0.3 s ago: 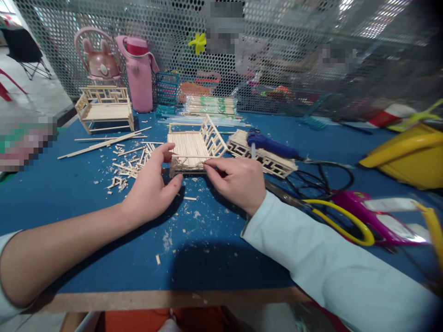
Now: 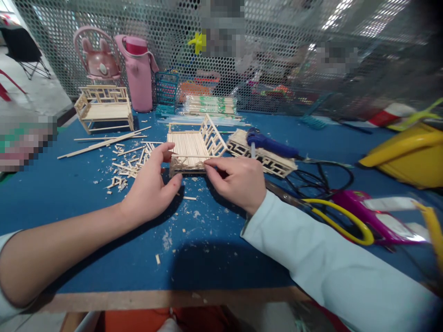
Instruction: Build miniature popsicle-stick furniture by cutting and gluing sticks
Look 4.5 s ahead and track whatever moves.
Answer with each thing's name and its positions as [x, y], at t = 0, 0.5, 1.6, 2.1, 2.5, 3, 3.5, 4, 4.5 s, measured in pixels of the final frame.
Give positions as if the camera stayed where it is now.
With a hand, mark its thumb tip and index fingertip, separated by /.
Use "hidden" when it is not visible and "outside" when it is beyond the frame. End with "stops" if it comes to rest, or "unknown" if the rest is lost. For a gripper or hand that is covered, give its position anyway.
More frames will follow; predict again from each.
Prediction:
left hand: [195, 177]/[192, 149] [191, 167]/[192, 139] [210, 164]/[223, 136] [206, 160]/[218, 133] [211, 163]/[221, 138] [202, 153]/[217, 128] [157, 143]/[154, 132] [147, 150]/[148, 142] [168, 188]/[173, 190]
right hand: [223, 168]/[218, 169] [249, 166]/[240, 163] [240, 179]/[231, 180] [239, 180]/[230, 180] [238, 180]/[230, 182] [239, 180]/[230, 182] [242, 180]/[231, 186] [214, 192]/[212, 195] [211, 192]/[218, 197]

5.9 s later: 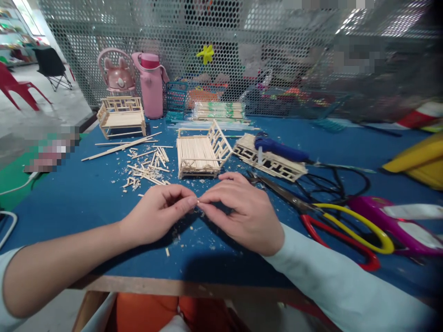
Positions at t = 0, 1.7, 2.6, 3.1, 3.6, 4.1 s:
tiny wooden stick piece: hidden hidden hidden [135, 184] [202, 201] [208, 183]
left hand: [213, 203]/[214, 212] [280, 261]/[286, 264] [143, 191]/[144, 194] [151, 184]/[150, 193] [211, 195]/[201, 203] [200, 177]/[191, 153]
right hand: [216, 203]/[216, 208] [261, 225]/[245, 201] [222, 197]/[218, 204] [220, 200]/[216, 207] [221, 196]/[217, 205] [229, 184]/[226, 188]

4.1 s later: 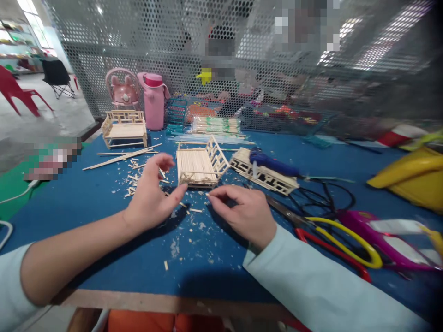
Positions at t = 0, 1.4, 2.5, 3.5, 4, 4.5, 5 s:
scissors with red and yellow handles: [303, 224] [303, 224] [303, 224] [303, 224] [303, 224] [305, 233] [286, 221]
unfinished miniature stick bench: [199, 165] [207, 171] [210, 168] [199, 166] stops
tiny wooden stick piece: [208, 195] [215, 183] [214, 181] [227, 237] [209, 210] [207, 217] [203, 209]
left hand: [199, 189]/[192, 166] [212, 160]/[220, 150] [224, 155]/[232, 154] [243, 242]/[259, 241] [243, 221]/[239, 227] [236, 226]/[221, 229] [228, 216]/[219, 222]
right hand: [227, 196]/[225, 200] [230, 186]/[229, 190] [232, 187]/[228, 191] [243, 235]/[240, 248] [295, 229]/[287, 214] [339, 246]/[323, 216] unknown

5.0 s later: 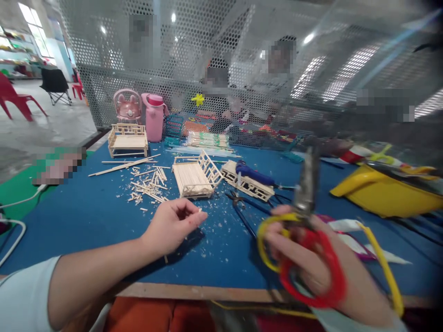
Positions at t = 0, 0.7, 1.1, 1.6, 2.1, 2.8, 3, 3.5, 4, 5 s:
scissors with red and yellow handles: [266, 221] [230, 195] [228, 196] [231, 188] [224, 191] [206, 208] [206, 210] [204, 213] [209, 216] [204, 210]
tiny wooden stick piece: [201, 210] [198, 210] [202, 210] [205, 203] [196, 194] hidden hidden hidden hidden hidden
left hand: [222, 215]/[214, 221] [219, 215]/[212, 222] [219, 215]/[214, 228] [219, 206]/[218, 216] [217, 199]/[213, 208] [210, 188]/[211, 200] [209, 190]/[209, 203] [208, 193]/[210, 203] [208, 200]/[215, 207] [209, 196]/[211, 209]

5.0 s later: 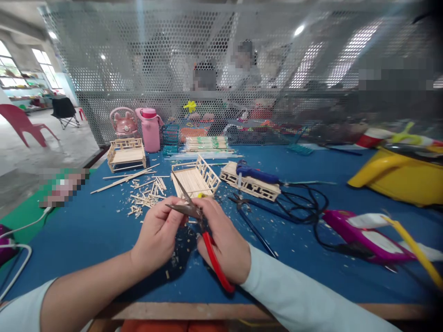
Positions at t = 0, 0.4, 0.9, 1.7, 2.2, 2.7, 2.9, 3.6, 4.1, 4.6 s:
scissors with red and yellow handles: [201, 219] [201, 221] [207, 216] [206, 218] [202, 220] [206, 225] [264, 235] [271, 223] stops
blue hot glue gun: [258, 175] [258, 175] [258, 175] [258, 175] [258, 175] [258, 175] [258, 175] [258, 175] [258, 170] [256, 188]
tiny wooden stick piece: hidden hidden [185, 201] [188, 204] hidden hidden hidden [214, 254] [215, 262] hidden
left hand: [201, 205]/[206, 217] [204, 207]/[204, 223] [199, 202]/[203, 217] [203, 207]/[206, 215] [199, 210]/[204, 212] [200, 211]/[205, 217] [203, 216]/[204, 225] [226, 258]/[227, 266] [221, 265]/[224, 274] [219, 272]/[224, 280]
right hand: [218, 238]/[202, 207] [218, 238]/[201, 210] [221, 229]/[208, 215] [219, 230]/[206, 210] [217, 235]/[206, 208] [222, 231]/[206, 215] [272, 245]/[270, 222] [290, 200]/[278, 188] [265, 175]/[272, 177] [268, 201]/[265, 199]

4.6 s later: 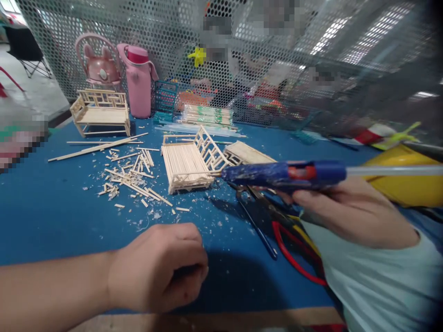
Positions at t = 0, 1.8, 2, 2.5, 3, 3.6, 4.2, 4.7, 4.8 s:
blue hot glue gun: [287, 175] [313, 150] [271, 151] [269, 160] stops
tiny wooden stick piece: hidden [210, 267] [209, 255] [202, 213] [209, 224] [209, 181] [207, 182] [210, 184] hidden
left hand: [208, 273]/[213, 284] [216, 268]/[217, 278] [217, 257]/[219, 266] [220, 218]/[218, 236] [223, 225]/[215, 244] [199, 188]/[202, 167] [198, 191]/[204, 171] stops
right hand: [293, 194]/[279, 188] [306, 161]/[297, 162] [283, 161]/[284, 150] [231, 220]/[226, 223] [226, 219]/[226, 226] [226, 184]/[225, 188] [224, 185]/[220, 187] [229, 187]/[228, 186] [238, 188]/[237, 187]

